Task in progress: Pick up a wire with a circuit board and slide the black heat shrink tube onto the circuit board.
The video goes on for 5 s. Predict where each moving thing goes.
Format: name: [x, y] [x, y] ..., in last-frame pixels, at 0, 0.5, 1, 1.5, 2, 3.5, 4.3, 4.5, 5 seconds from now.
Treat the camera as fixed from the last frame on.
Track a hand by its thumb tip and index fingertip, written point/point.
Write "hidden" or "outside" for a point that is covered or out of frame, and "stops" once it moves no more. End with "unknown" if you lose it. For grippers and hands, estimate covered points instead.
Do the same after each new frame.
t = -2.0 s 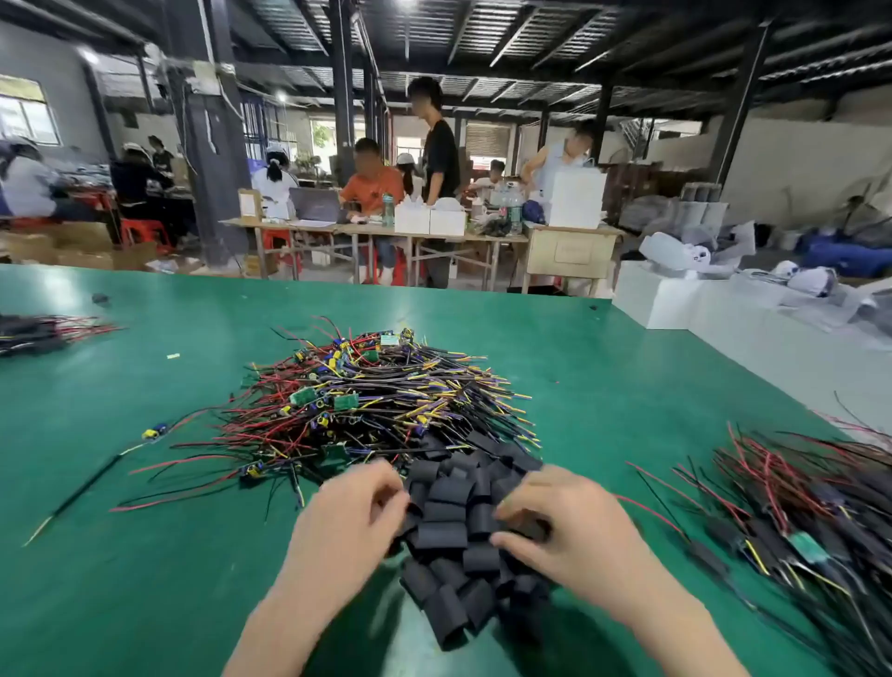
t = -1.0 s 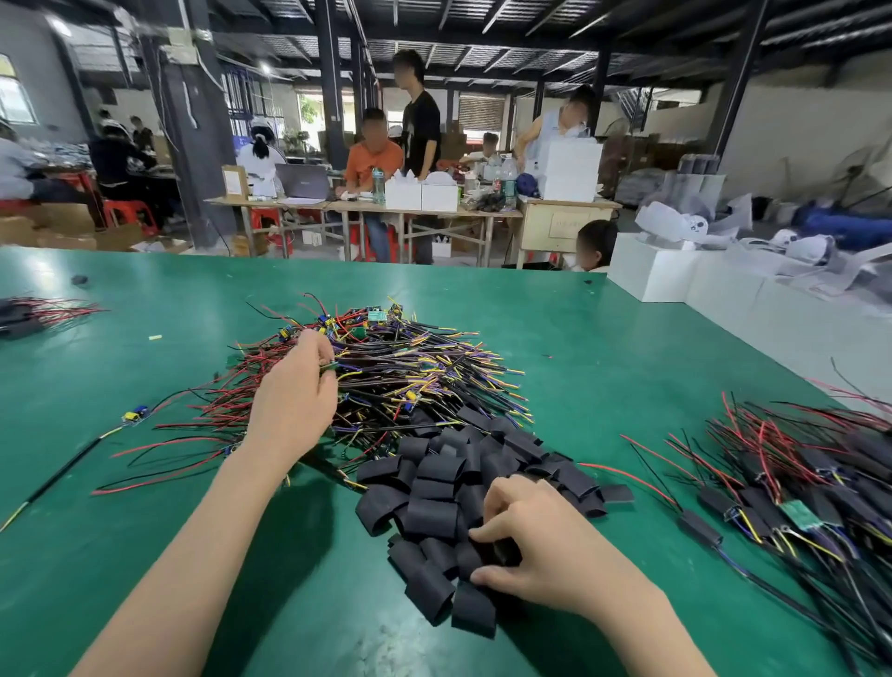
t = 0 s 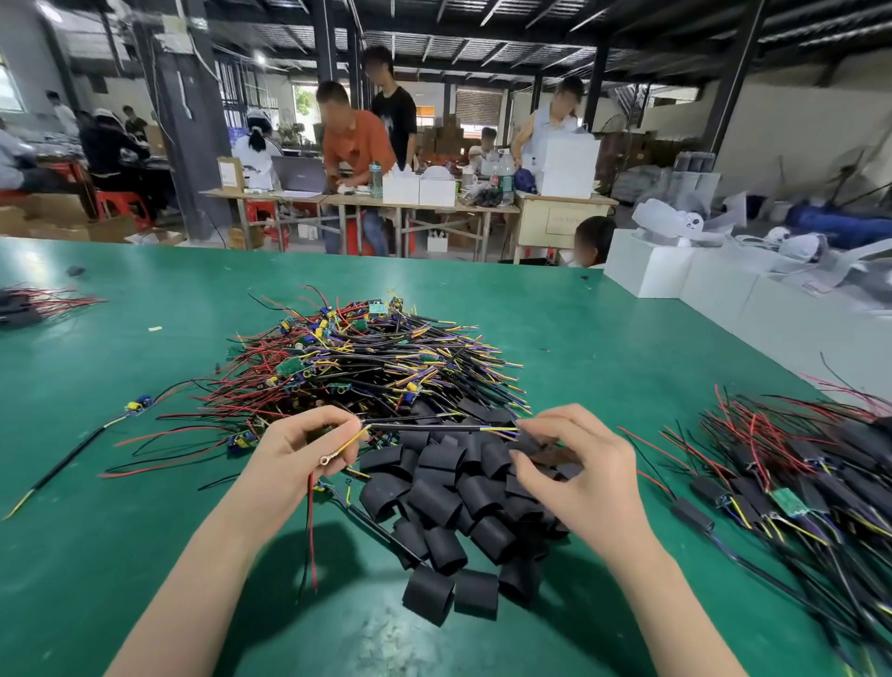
wire with green circuit board: [348, 438] [342, 444] [373, 461] [423, 471] [435, 475] [442, 493] [442, 493] [438, 491] [451, 481]
black heat shrink tube: [528, 444] [523, 445] [510, 471] [463, 477] [470, 485] stops
left hand: [365, 427]/[363, 437] [350, 434]/[351, 447] [389, 448]/[384, 463] [434, 488]/[441, 462] [443, 486]/[444, 460] [451, 508]/[428, 488] [456, 508]/[439, 484] [450, 508]/[441, 483] [442, 483]/[445, 466]
right hand: [517, 455]/[520, 430] [519, 457]/[518, 432] [503, 483]/[505, 461] [457, 498]/[456, 460] [450, 508]/[453, 462] [460, 517]/[452, 476] [466, 521]/[462, 475] [462, 519]/[456, 470] [473, 500]/[467, 480]

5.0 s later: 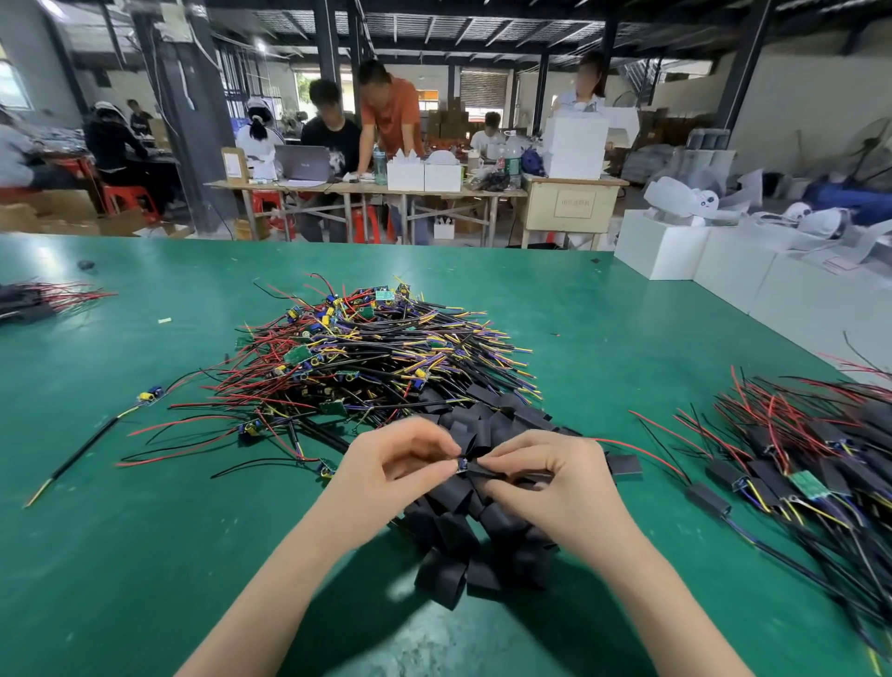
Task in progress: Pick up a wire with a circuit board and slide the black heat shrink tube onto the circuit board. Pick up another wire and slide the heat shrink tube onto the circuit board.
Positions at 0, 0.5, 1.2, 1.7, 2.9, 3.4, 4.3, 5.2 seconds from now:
wire with green circuit board: [461, 466] [458, 488] [463, 485] [462, 485] [473, 483] [516, 445] [718, 474] [718, 474]
black heat shrink tube: [485, 475] [488, 488] [491, 492] [488, 493] [488, 486] [520, 445] [718, 473] [718, 473]
wire with green circuit board: hidden hidden hidden hidden hidden hidden [361, 432] [387, 431]
black heat shrink tube: hidden hidden hidden hidden hidden hidden [543, 481] [538, 445]
left hand: [452, 468]/[455, 452] [460, 496]/[459, 462] [461, 491]/[464, 467] [467, 500]/[467, 461] [455, 487]/[466, 473] [440, 457]/[454, 416] [368, 429]/[372, 424] [399, 431]/[417, 430]
right hand: [483, 485]/[477, 465] [487, 508]/[484, 478] [492, 511]/[478, 484] [489, 510]/[475, 482] [479, 505]/[467, 468] [499, 449]/[501, 424] [502, 489]/[546, 494] [528, 464]/[525, 430]

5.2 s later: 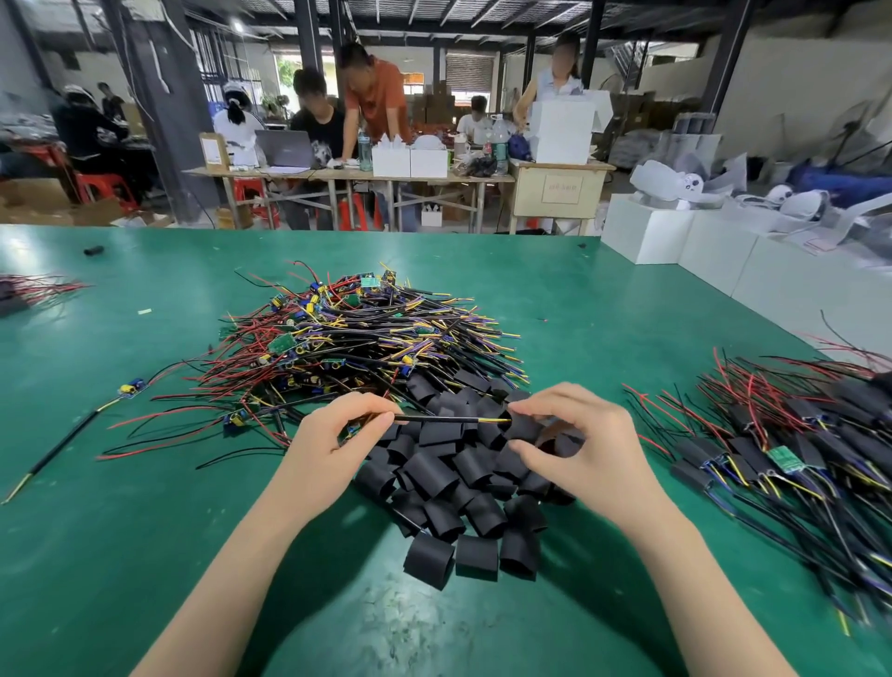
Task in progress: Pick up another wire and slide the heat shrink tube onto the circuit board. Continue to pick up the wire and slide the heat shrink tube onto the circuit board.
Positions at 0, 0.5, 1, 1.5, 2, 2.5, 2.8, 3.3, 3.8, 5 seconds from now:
wire with green circuit board: [374, 417] [405, 467] [434, 441] [440, 449] [445, 452] [436, 449] [439, 455] [451, 470] [701, 439] [719, 446]
black heat shrink tube: [524, 427] [498, 451] [487, 448] [480, 455] [472, 451] [458, 437] [465, 464] [463, 471] [697, 435] [716, 440]
left hand: [386, 417]/[404, 415] [417, 484]/[439, 430] [431, 454]/[442, 420] [435, 438]/[442, 448] [443, 455]/[448, 444] [431, 436]/[431, 439] [427, 441]/[429, 453] [441, 453]/[432, 464] [383, 418]/[395, 415] [345, 426]/[356, 413]
right hand: [514, 446]/[511, 412] [492, 472]/[487, 442] [478, 464]/[471, 433] [475, 470]/[460, 437] [464, 467]/[452, 429] [451, 466]/[447, 416] [467, 490]/[448, 442] [456, 489]/[440, 446] [678, 451]/[710, 424] [546, 409]/[549, 410]

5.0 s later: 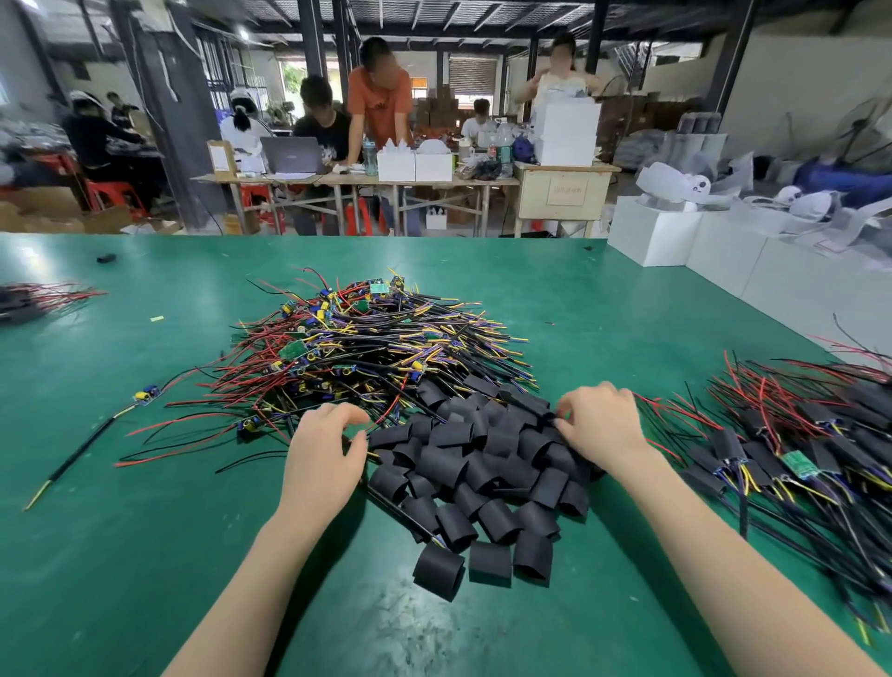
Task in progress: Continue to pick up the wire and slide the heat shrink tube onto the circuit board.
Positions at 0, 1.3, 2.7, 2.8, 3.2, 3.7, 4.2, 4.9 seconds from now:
wire with green circuit board: hidden [299, 295] [386, 458] [393, 463] [409, 487] [444, 466] [442, 455] [451, 465]
black heat shrink tube: hidden [543, 418] [513, 458] [499, 459] [495, 456] [479, 463] [476, 455] [481, 465]
left hand: [357, 433]/[367, 419] [313, 287]/[315, 277] [423, 453]/[437, 448] [430, 457]/[446, 451] [432, 507]/[428, 450] [455, 484]/[455, 444] [452, 473]/[452, 446] [453, 476]/[462, 451]
right hand: [556, 414]/[559, 415] [539, 430]/[537, 413] [513, 473]/[501, 448] [500, 477]/[491, 451] [501, 475]/[492, 453] [476, 485]/[467, 457] [477, 466]/[471, 434] [469, 484]/[470, 444]

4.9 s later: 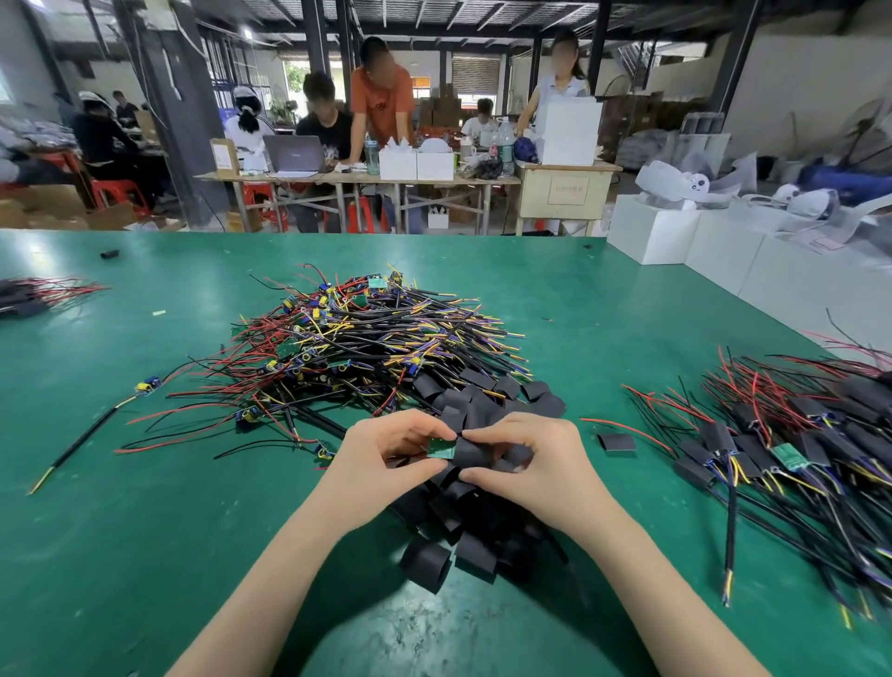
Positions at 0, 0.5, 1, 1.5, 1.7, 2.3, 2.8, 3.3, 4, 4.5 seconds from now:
wire with green circuit board: [443, 452] [444, 450] [451, 442] [456, 454] [456, 448] [455, 443] [456, 443] [459, 432] [729, 437] [719, 434]
black heat shrink tube: [472, 452] [475, 454] [479, 447] [474, 456] [473, 449] [470, 437] [459, 440] [462, 430] [726, 434] [718, 434]
left hand: [445, 464]/[454, 438] [451, 461]/[452, 442] [443, 454]/[443, 434] [449, 462]/[447, 446] [446, 455]/[446, 440] [452, 464]/[446, 443] [447, 466]/[452, 437] [442, 443]/[446, 425] [391, 414]/[403, 406] [357, 408]/[357, 384]
right hand: [461, 471]/[462, 432] [463, 474]/[457, 435] [466, 467]/[465, 429] [460, 470]/[456, 437] [454, 468]/[460, 417] [465, 453]/[461, 433] [471, 434]/[450, 414] [481, 428]/[467, 422] [727, 452]/[765, 446] [550, 471]/[559, 454]

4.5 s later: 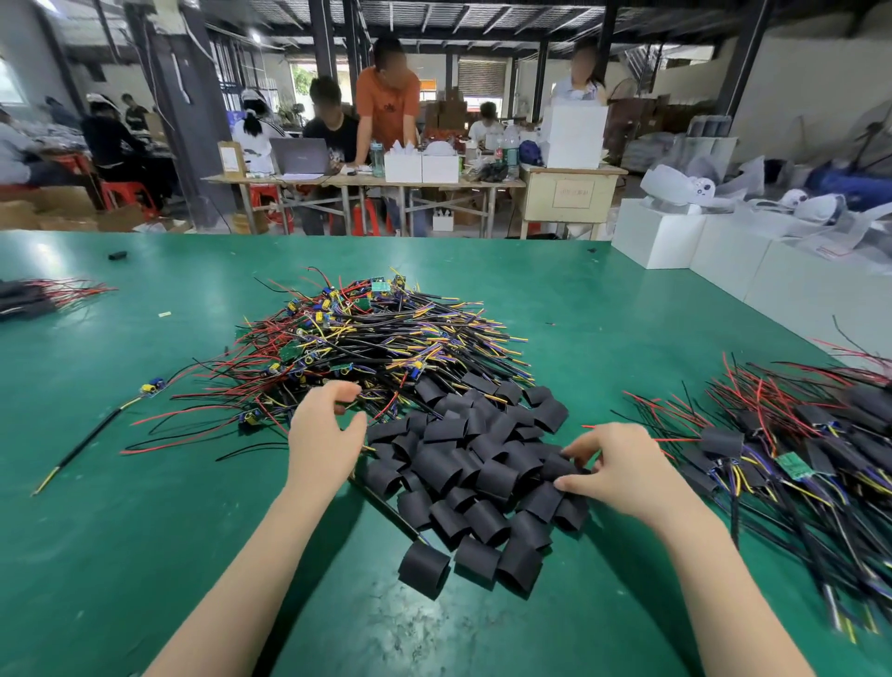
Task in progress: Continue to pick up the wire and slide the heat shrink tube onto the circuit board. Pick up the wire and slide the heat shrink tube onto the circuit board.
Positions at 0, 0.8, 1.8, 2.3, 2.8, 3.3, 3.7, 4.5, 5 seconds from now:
wire with green circuit board: hidden [348, 333] [398, 438] [391, 441] [382, 414] [401, 442] [406, 452] [393, 431] [399, 450]
black heat shrink tube: hidden hidden hidden hidden hidden hidden hidden [536, 423] [515, 448]
left hand: [358, 412]/[359, 388] [356, 340]/[366, 322] [420, 435]/[436, 428] [413, 439]/[427, 430] [406, 410]/[415, 424] [439, 438]/[443, 446] [438, 451]/[440, 464] [410, 417]/[420, 437] [428, 443]/[433, 455]
right hand: [551, 478]/[560, 460] [542, 478]/[554, 470] [529, 470]/[523, 445] [517, 490]/[517, 451] [525, 429]/[518, 413] [465, 471]/[467, 437] [462, 493]/[465, 454] [536, 442]/[536, 417] [526, 469]/[523, 444]

